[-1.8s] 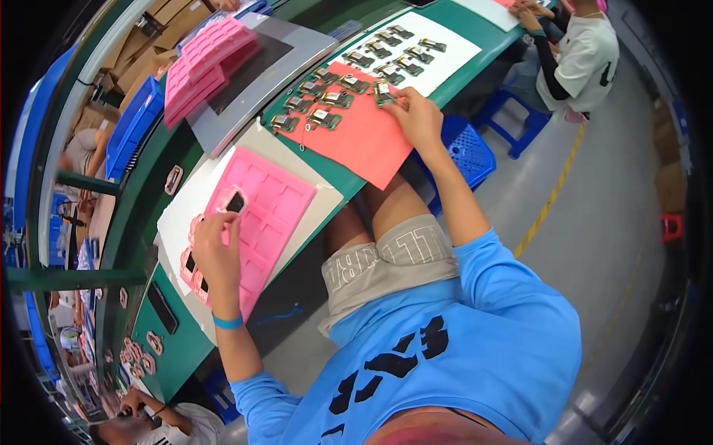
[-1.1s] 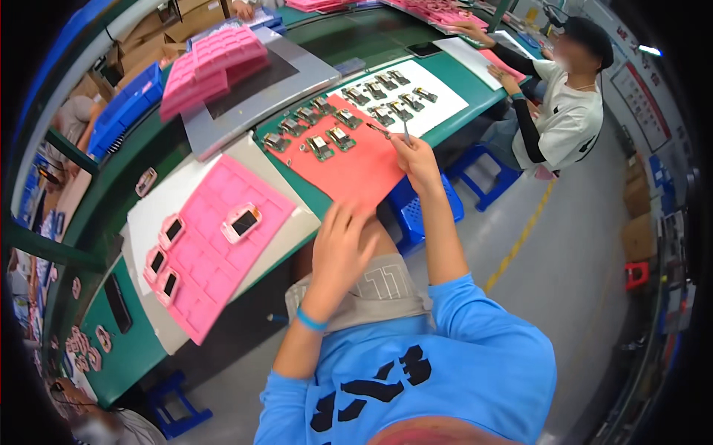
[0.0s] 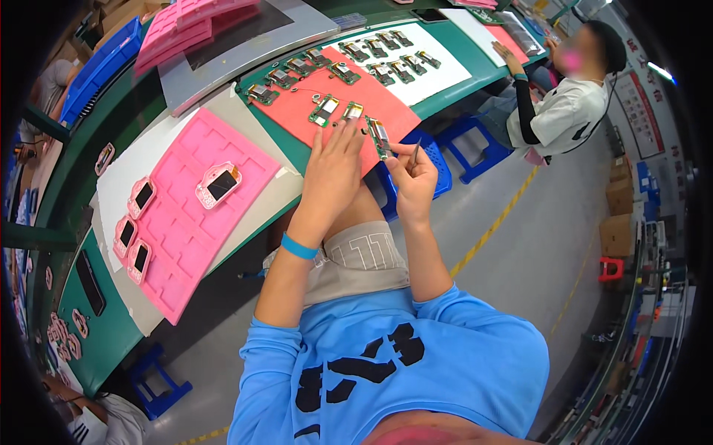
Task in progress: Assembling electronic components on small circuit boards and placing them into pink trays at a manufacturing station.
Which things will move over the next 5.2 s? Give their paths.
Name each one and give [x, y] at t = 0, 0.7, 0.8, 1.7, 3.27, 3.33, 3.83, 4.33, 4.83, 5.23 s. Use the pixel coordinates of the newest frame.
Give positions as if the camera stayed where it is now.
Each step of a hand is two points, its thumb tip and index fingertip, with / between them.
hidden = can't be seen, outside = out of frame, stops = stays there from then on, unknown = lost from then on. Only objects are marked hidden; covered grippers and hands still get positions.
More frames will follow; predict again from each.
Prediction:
pink toy casing with screen: [219, 185] [219, 185] [219, 185] [219, 185] [219, 185] [219, 185] [222, 191] [227, 195] stops
green circuit board with battery: [379, 137] [255, 212] [221, 223] [210, 170] [205, 174] [205, 174] [208, 215] [216, 210] stops
metal tweezers: [414, 155] [336, 236] [324, 229] [263, 184] [246, 210] [246, 210] [248, 206] [252, 210] stops
left hand: [354, 156]/[355, 135] [240, 201]/[263, 192] [207, 207]/[229, 205] [230, 169]/[220, 173] [222, 176]/[217, 171] [222, 175]/[217, 170] [211, 208]/[214, 199] [219, 209]/[220, 200] stops
right hand: [381, 159]/[385, 145] [312, 227]/[309, 219] [312, 225]/[304, 228] [270, 190]/[266, 199] [241, 203]/[243, 217] [241, 204]/[242, 217] [249, 210]/[248, 220] [256, 214]/[253, 216] stops

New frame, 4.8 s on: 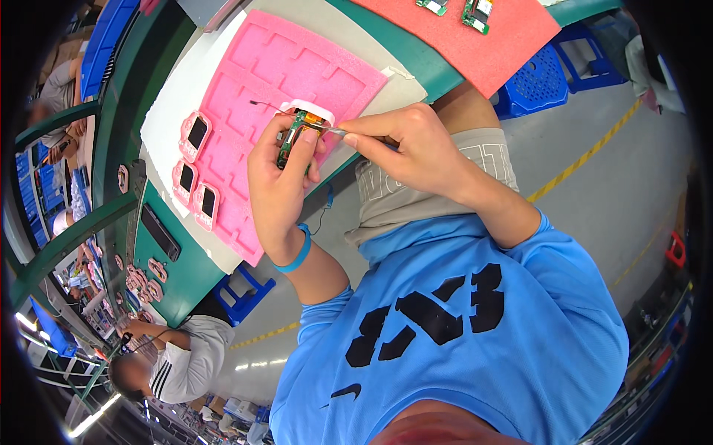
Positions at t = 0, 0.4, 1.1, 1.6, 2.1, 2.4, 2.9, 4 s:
pink toy casing with screen: [310, 116] [314, 114] [316, 115] [347, 92] [320, 105] [317, 104] [313, 107] [155, 62]
green circuit board with battery: [299, 135] [299, 136] [302, 138] [334, 112] [319, 114] [306, 121] [306, 115] [122, 95]
metal tweezers: [350, 133] [351, 130] [355, 134] [389, 95] [344, 90] [338, 96] [342, 96] [172, 48]
left hand: [309, 133]/[308, 120] [306, 133]/[307, 119] [311, 133]/[312, 119] [318, 85]/[330, 83] [274, 100]/[297, 86] [329, 127]/[293, 86] [335, 126]/[295, 90] [341, 116]/[309, 83]
right hand: [357, 139]/[346, 136] [360, 138]/[348, 131] [365, 141]/[356, 137] [398, 112]/[383, 101] [347, 108]/[329, 83] [351, 106]/[329, 88] [354, 99]/[334, 83] [184, 46]/[177, 39]

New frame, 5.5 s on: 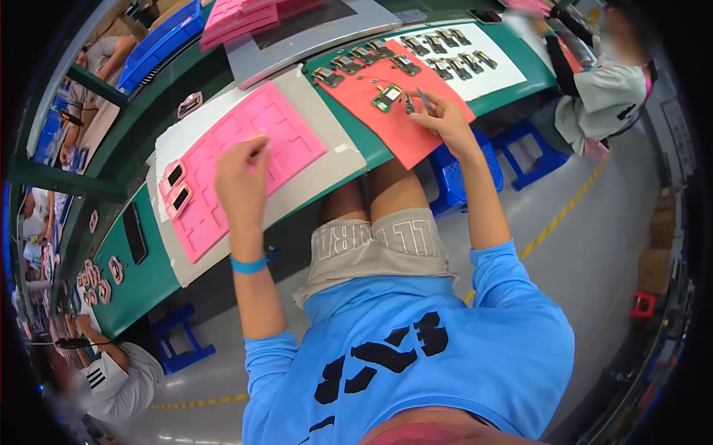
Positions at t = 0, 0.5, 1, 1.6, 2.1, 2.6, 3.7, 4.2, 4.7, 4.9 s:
pink toy casing with screen: [256, 154] [293, 150] stops
green circuit board with battery: [408, 103] [345, 207] [323, 251] [338, 248] [349, 259] [349, 258] [226, 158] [237, 160] [287, 130] [282, 133]
metal tweezers: [426, 102] [361, 218] [363, 232] [365, 234] [363, 248] [364, 243] [260, 29] [291, 70] [342, 142] [329, 156]
stack of pink trays: [247, 16] [247, 16] [247, 16] [247, 16] [247, 16] [247, 16] outside [262, 7] [239, 30] [239, 30]
left hand: [263, 152]/[261, 143] [326, 203]/[344, 192] [321, 234]/[330, 238] [348, 249]/[350, 244] [361, 263]/[340, 233] [365, 262]/[354, 263] [238, 150]/[242, 154] [249, 156]/[248, 156] [303, 139]/[288, 140] [300, 138]/[287, 141]
right hand: [410, 117]/[408, 94] [352, 230]/[351, 181] [360, 233]/[350, 230] [357, 238]/[352, 243] [350, 256]/[352, 258] [353, 255]/[352, 255] [264, 35]/[265, 31] [275, 19]/[282, 12] [347, 146]/[340, 156] [337, 162]/[329, 172]

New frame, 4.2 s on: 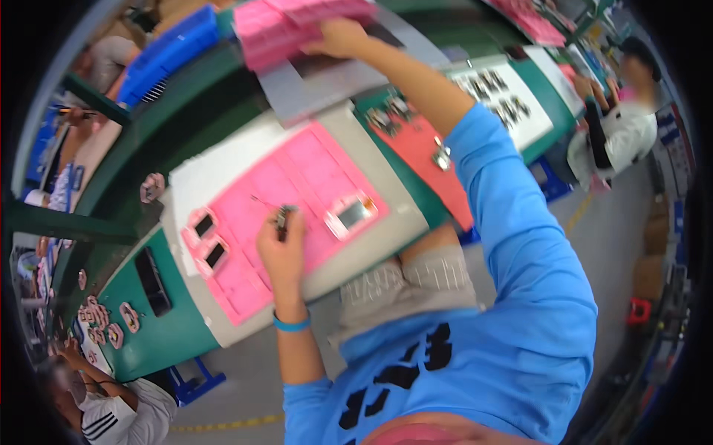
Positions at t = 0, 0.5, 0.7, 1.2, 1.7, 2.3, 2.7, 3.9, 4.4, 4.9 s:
green circuit board with battery: [284, 220] [344, 190] [336, 192] [332, 198] [333, 201] [327, 219] [338, 228] stops
metal tweezers: [343, 113] [409, 210] [393, 222] [373, 220] [368, 218] [372, 225] [367, 229] [373, 232] [374, 237] [379, 237]
stack of pink trays: [295, 24] [278, 53] stops
left hand: [298, 215]/[293, 213] [363, 201]/[342, 199] [358, 199]/[340, 198] [351, 202]/[343, 196] [352, 206]/[342, 198] [344, 220]/[339, 215] [337, 221]/[338, 214] [339, 224]/[342, 217] [342, 229]/[343, 221] [352, 223]/[349, 228]
right hand: [311, 40]/[316, 33] [415, 215]/[405, 224] [403, 230]/[392, 238] [382, 229]/[375, 242] [374, 227]/[373, 243] [376, 228]/[374, 246] [374, 236]/[368, 250] [378, 237]/[371, 229] [382, 244]/[375, 242] [384, 242]/[373, 242]

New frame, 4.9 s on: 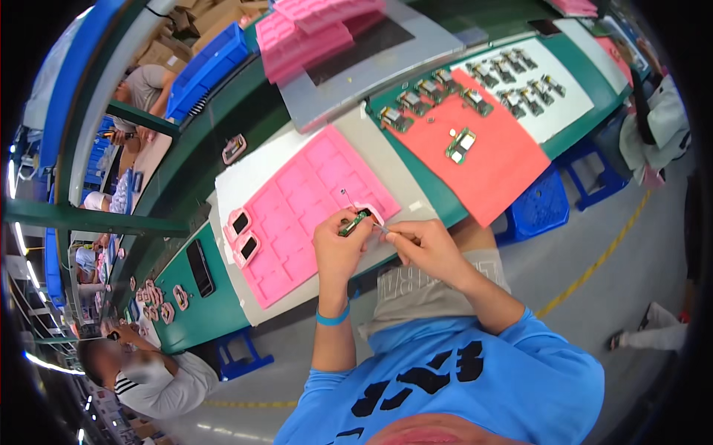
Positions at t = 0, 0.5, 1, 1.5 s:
pink toy casing with screen: [370, 216] [375, 211] [362, 218] [367, 199]
green circuit board with battery: [354, 224] [371, 213] [357, 219] [363, 195]
metal tweezers: [390, 233] [389, 208] [369, 210] [372, 186]
left hand: [365, 219]/[364, 224] [355, 184]/[366, 201] [335, 179]/[367, 188] [331, 215]/[340, 199]
right hand: [395, 238]/[384, 237] [391, 219]/[373, 194] [379, 221]/[352, 206] [383, 197]/[360, 182]

